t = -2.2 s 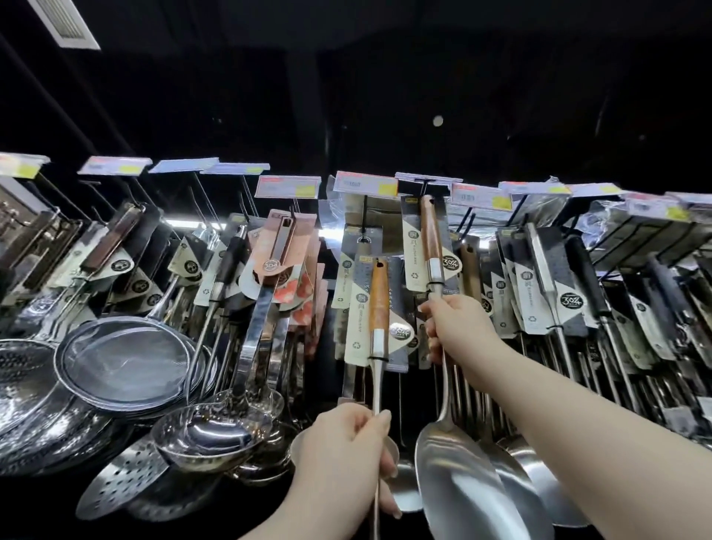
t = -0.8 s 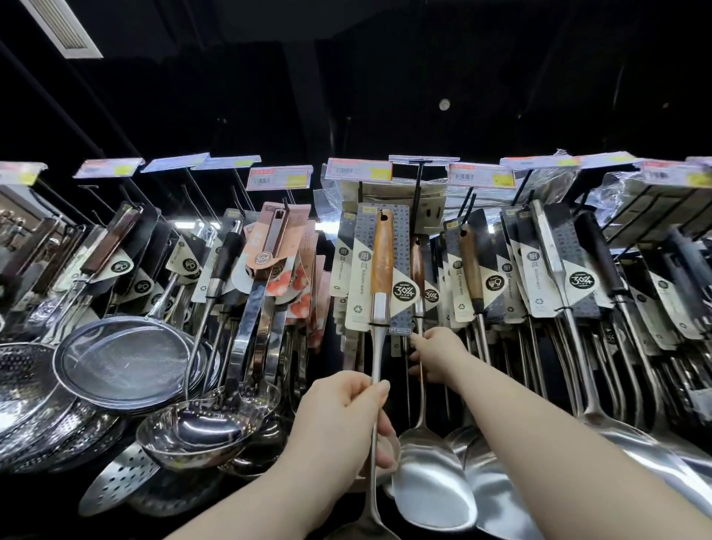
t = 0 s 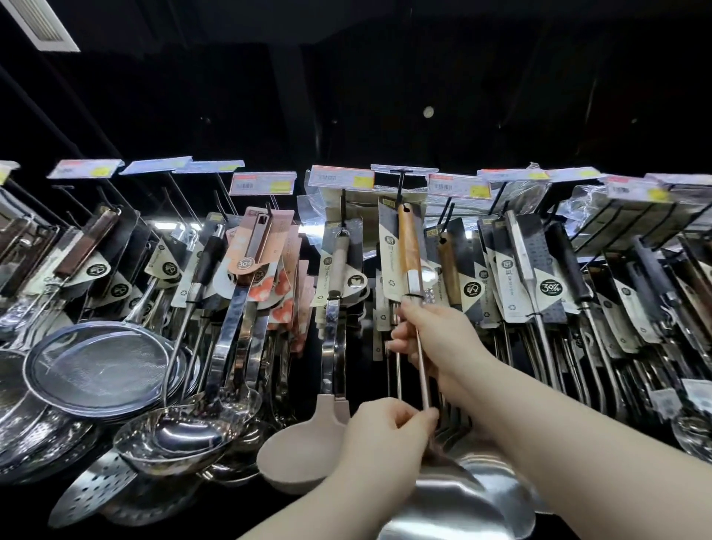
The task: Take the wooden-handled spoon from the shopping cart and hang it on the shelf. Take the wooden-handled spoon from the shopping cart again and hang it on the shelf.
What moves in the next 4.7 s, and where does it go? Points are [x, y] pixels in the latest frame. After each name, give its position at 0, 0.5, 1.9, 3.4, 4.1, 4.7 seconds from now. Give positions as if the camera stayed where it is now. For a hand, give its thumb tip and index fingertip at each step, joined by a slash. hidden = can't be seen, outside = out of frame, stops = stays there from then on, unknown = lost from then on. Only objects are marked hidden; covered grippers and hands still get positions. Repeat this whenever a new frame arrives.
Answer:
light wooden-handled steel spatula: [421, 345] [414, 315] [397, 358] hidden hidden hidden
left hand: [433, 398]/[433, 431] [425, 370]/[433, 390] [392, 417]/[388, 381] outside unknown
right hand: [402, 299]/[392, 312] [396, 271]/[388, 281] [387, 377]/[397, 384] outside unknown

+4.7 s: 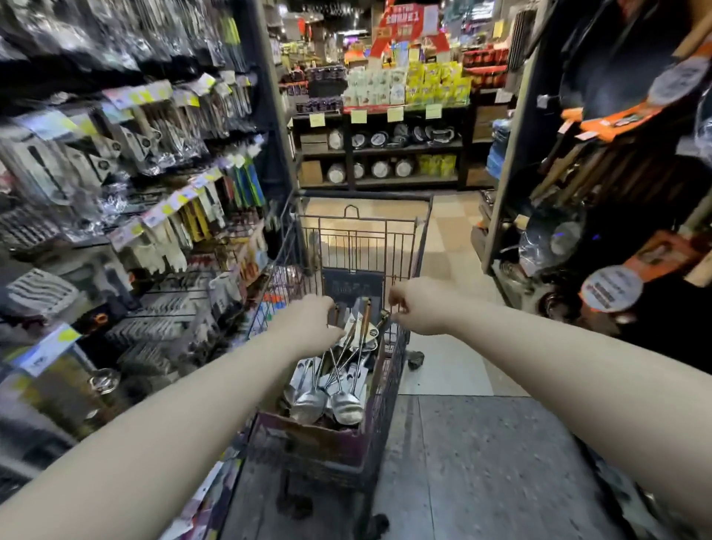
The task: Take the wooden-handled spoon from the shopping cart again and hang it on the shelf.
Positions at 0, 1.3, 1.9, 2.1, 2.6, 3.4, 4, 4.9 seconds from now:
wooden-handled steel spatula: hidden [367, 366] [358, 355] [341, 329] [251, 265] hidden hidden hidden
dark wooden-handled steel spatula: hidden [333, 354] [328, 345] [312, 323] [215, 276] hidden hidden hidden
left hand: [346, 328]/[332, 308] [340, 359]/[327, 359] [333, 353]/[334, 352] [318, 330]/[320, 330] [224, 285]/[236, 288] unknown
right hand: [391, 310]/[391, 304] [358, 354]/[361, 361] [349, 340]/[354, 348] [334, 317]/[337, 321] [247, 260]/[251, 268] unknown

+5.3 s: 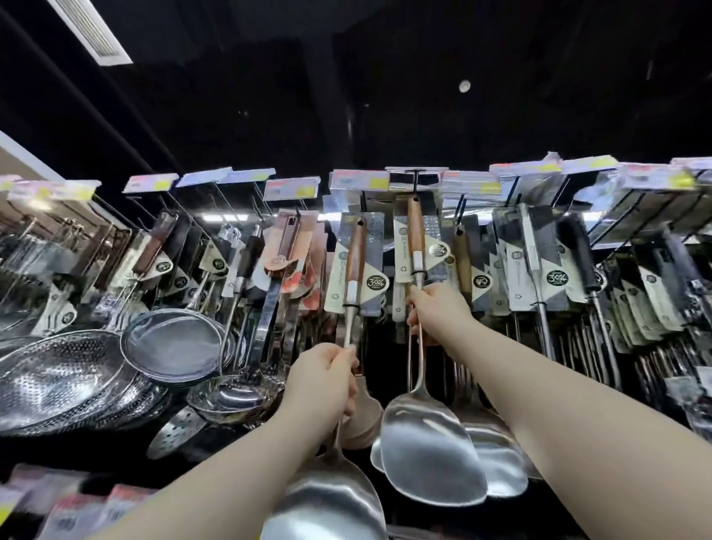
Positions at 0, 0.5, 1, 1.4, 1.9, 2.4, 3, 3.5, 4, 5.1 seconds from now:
wooden-handled steel spatula: [421, 312] [415, 341] [420, 314] [420, 320] [407, 329] [406, 340] [396, 338] [396, 338] hidden hidden
dark wooden-handled steel spatula: [347, 343] [355, 348] [354, 342] [352, 344] [350, 339] [366, 340] [425, 327] [422, 309] [416, 328] [418, 337]
left hand: [348, 342]/[357, 367] [355, 349]/[364, 373] [355, 343]/[366, 363] [351, 343]/[363, 364] [350, 340]/[361, 359] [367, 340]/[377, 360] [438, 355]/[438, 377] [424, 345]/[434, 362] [422, 375]/[424, 373] [426, 389]/[415, 363]
right hand: [411, 285]/[402, 306] [411, 316]/[402, 332] [416, 284]/[405, 302] [420, 294]/[409, 308] [410, 313]/[406, 332] [408, 322]/[418, 327] [410, 299]/[407, 311] [406, 278]/[404, 285] [403, 303]/[404, 311] [424, 340]/[429, 341]

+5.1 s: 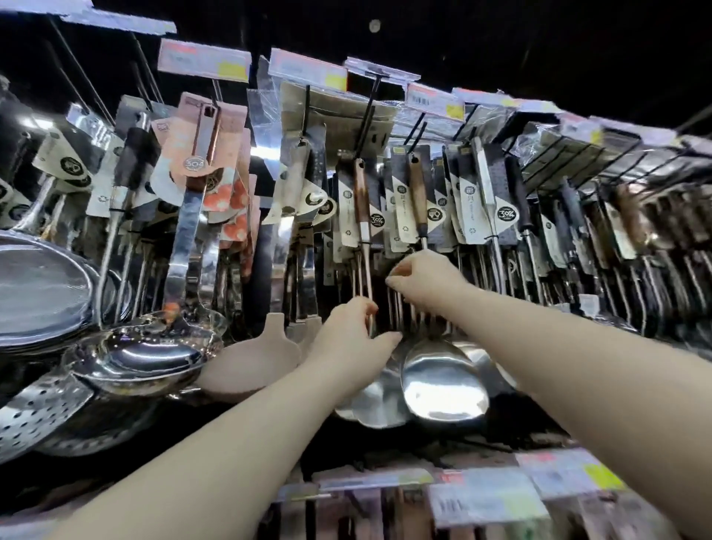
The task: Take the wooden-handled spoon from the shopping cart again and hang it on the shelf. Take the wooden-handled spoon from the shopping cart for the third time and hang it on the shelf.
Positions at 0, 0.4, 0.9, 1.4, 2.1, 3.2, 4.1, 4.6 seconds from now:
left hand: [400, 326]/[379, 300] [596, 362]/[559, 332] unknown
right hand: [384, 275]/[385, 277] [671, 359]/[668, 361] unknown

